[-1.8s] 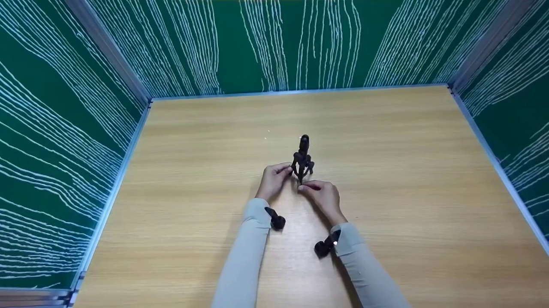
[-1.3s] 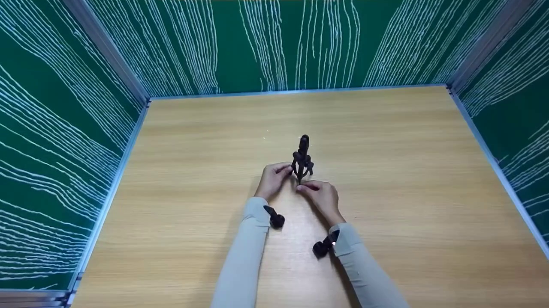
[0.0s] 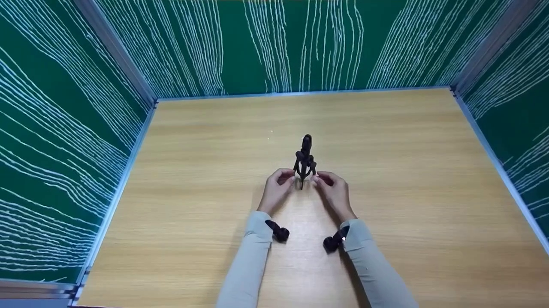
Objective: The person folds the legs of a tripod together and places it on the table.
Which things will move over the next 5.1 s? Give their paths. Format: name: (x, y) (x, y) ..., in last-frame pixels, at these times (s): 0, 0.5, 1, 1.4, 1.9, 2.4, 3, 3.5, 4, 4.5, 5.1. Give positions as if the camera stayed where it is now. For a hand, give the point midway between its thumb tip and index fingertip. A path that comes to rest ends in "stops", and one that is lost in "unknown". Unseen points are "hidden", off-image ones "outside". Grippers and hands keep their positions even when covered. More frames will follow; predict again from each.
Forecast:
left hand: (306, 173) (313, 178) (315, 179) (316, 178) (313, 177) stops

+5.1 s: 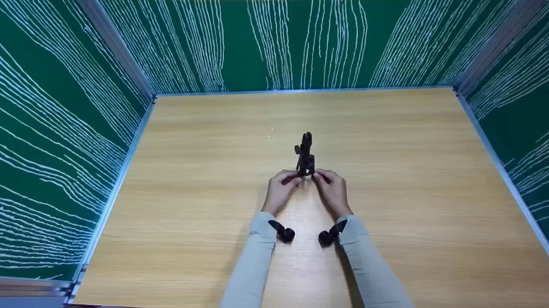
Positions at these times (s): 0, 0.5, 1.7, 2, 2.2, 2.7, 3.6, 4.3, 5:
left hand: (312, 174) (311, 173) (308, 168) (307, 167) (308, 166) (308, 166) (312, 162) (310, 164) (309, 169)

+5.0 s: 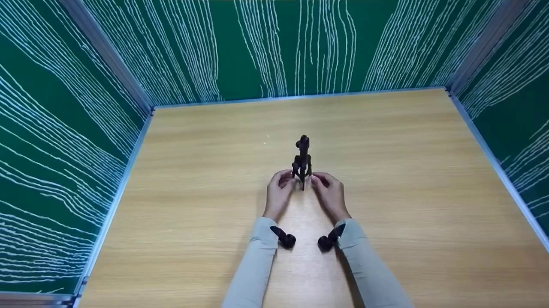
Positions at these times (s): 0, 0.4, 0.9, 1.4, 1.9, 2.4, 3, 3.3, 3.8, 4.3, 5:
left hand: (304, 174) (311, 179) (315, 180) (315, 180) (313, 179) (310, 177) stops

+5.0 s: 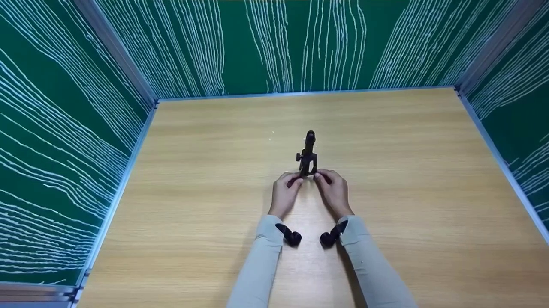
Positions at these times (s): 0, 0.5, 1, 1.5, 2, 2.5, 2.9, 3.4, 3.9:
left hand: (314, 175) (314, 175) (306, 159) (316, 139) (326, 134) (325, 135) (326, 135) (324, 134) (315, 133)

